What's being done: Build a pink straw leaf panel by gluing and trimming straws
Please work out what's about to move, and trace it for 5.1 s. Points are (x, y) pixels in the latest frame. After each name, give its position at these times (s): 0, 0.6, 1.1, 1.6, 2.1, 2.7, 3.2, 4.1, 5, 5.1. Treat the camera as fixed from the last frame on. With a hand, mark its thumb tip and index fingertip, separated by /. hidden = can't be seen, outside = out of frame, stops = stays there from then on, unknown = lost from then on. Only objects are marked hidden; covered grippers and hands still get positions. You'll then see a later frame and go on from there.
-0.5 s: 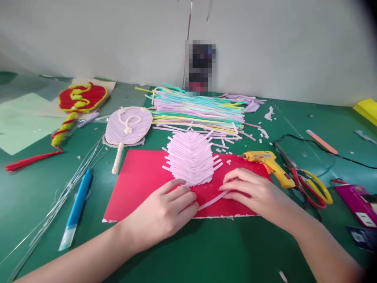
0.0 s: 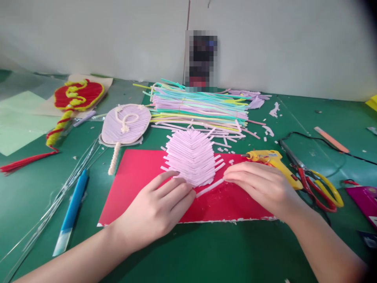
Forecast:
long pink straw: (217, 183) (217, 174) stops
left hand: (187, 201)/(198, 196) (194, 210)/(198, 186) (201, 227)/(203, 192) (203, 228)/(202, 190) stops
right hand: (240, 180)/(226, 183) (236, 171)/(222, 175) (233, 170)/(221, 172) (233, 170)/(221, 173) (232, 171)/(221, 174) (232, 172)/(222, 174) (215, 208)/(209, 181) (215, 209)/(204, 184) stops

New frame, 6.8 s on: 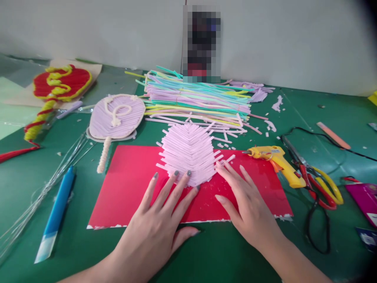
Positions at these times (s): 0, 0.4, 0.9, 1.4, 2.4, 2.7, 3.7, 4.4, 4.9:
left hand: (200, 227)/(197, 189) (198, 227)/(197, 189) (199, 227)/(198, 189) (199, 227)/(197, 190) (198, 227)/(197, 189) (199, 227)/(198, 189) (198, 226)/(197, 189) (196, 220)/(198, 191) (190, 213)/(197, 190)
right hand: (218, 196)/(216, 167) (218, 196)/(212, 171) (219, 195)/(217, 171) (219, 194)/(215, 174) (219, 195)/(216, 183) (219, 194)/(215, 174) (216, 202)/(204, 179) (213, 203)/(201, 182) (212, 204)/(200, 182)

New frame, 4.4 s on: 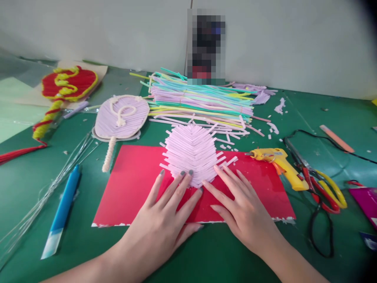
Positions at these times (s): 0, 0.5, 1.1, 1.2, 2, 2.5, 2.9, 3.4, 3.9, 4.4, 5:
pink straw leaf panel: (191, 155) (191, 155) (191, 155) (191, 155) (191, 155) (191, 155) (191, 155) (195, 154) (188, 151) (196, 158) (204, 146)
long pink straw: (219, 171) (219, 171) (219, 171) (219, 171) (219, 171) (219, 171) (219, 171) (219, 171) (219, 171) (228, 176) (252, 151)
left hand: (199, 221)/(201, 191) (193, 214)/(200, 191) (195, 216)/(202, 192) (196, 218)/(202, 192) (200, 221)/(198, 188) (200, 221)/(198, 187) (203, 218)/(198, 186) (193, 181)/(195, 174) (174, 147)/(165, 142) (192, 142)/(177, 141) (182, 166)/(170, 161)
right hand: (215, 204)/(204, 182) (214, 205)/(203, 183) (213, 205)/(202, 183) (213, 205)/(203, 183) (214, 204)/(203, 181) (214, 204)/(203, 181) (213, 205)/(203, 182) (268, 171)/(265, 141) (270, 163)/(253, 156) (251, 171)/(237, 162) (238, 173)/(224, 158)

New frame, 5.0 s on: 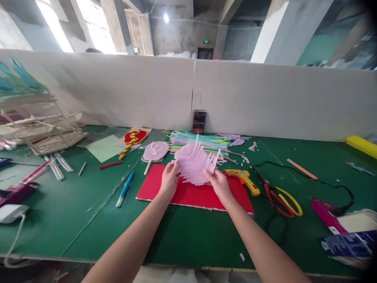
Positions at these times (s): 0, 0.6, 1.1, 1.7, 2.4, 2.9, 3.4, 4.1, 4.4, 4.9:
pink straw leaf panel: (194, 164) (194, 165) (195, 166) (195, 171) (192, 168) (195, 176) (193, 183) (190, 192) (185, 198) (187, 197)
long pink straw: (214, 164) (215, 164) (217, 161) (217, 168) (211, 161) (207, 158) (193, 165) (172, 175) (172, 178) (169, 179)
left hand: (179, 162)/(176, 165) (175, 160)/(183, 161) (181, 162)/(181, 163) (169, 158)/(178, 156) (177, 163)/(175, 157) (171, 157)/(183, 166) (181, 163)/(196, 180) (179, 184)/(174, 189) (167, 183)/(164, 189) (199, 194)/(194, 176)
right hand: (204, 171)/(204, 169) (204, 174)/(202, 168) (207, 172)/(206, 167) (202, 177)/(201, 174) (203, 176)/(203, 169) (211, 170)/(213, 164) unknown

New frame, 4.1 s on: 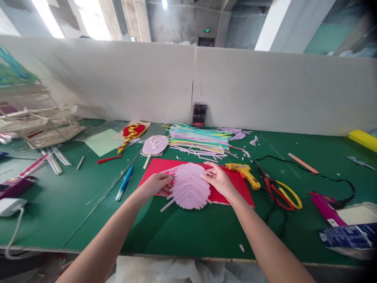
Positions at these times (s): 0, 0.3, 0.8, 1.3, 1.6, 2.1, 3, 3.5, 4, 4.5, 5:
yellow hot glue gun: (244, 171) (244, 171) (241, 169) (231, 153) (217, 157) (220, 159) (210, 160) (208, 161) (209, 161) (208, 160) (212, 162)
pink straw leaf panel: (190, 186) (185, 191) (187, 191) (187, 194) stops
left hand: (179, 178)/(173, 182) (166, 177)/(163, 182) (199, 188)/(194, 170) (197, 190)/(192, 173) (195, 188)/(192, 174) (194, 179)/(197, 182) (189, 179)/(191, 183) stops
right hand: (202, 175)/(204, 164) (216, 166)/(216, 163) (237, 174)/(247, 177) (227, 164)/(238, 157) (214, 166)/(224, 161) (218, 167)/(227, 163) (212, 168)/(216, 163) (212, 169)/(213, 162) (213, 169)/(214, 162) (213, 169)/(213, 162) (216, 171)/(217, 164)

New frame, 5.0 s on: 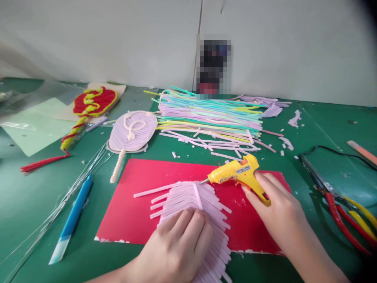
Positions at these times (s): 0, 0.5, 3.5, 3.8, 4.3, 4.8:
yellow hot glue gun: (240, 172) (242, 174) hidden (280, 173) stops
left hand: (205, 237)/(209, 230) (206, 238)/(211, 228) (205, 229)/(206, 204) (202, 220)/(196, 192) (201, 222)/(196, 193) (202, 224)/(198, 193)

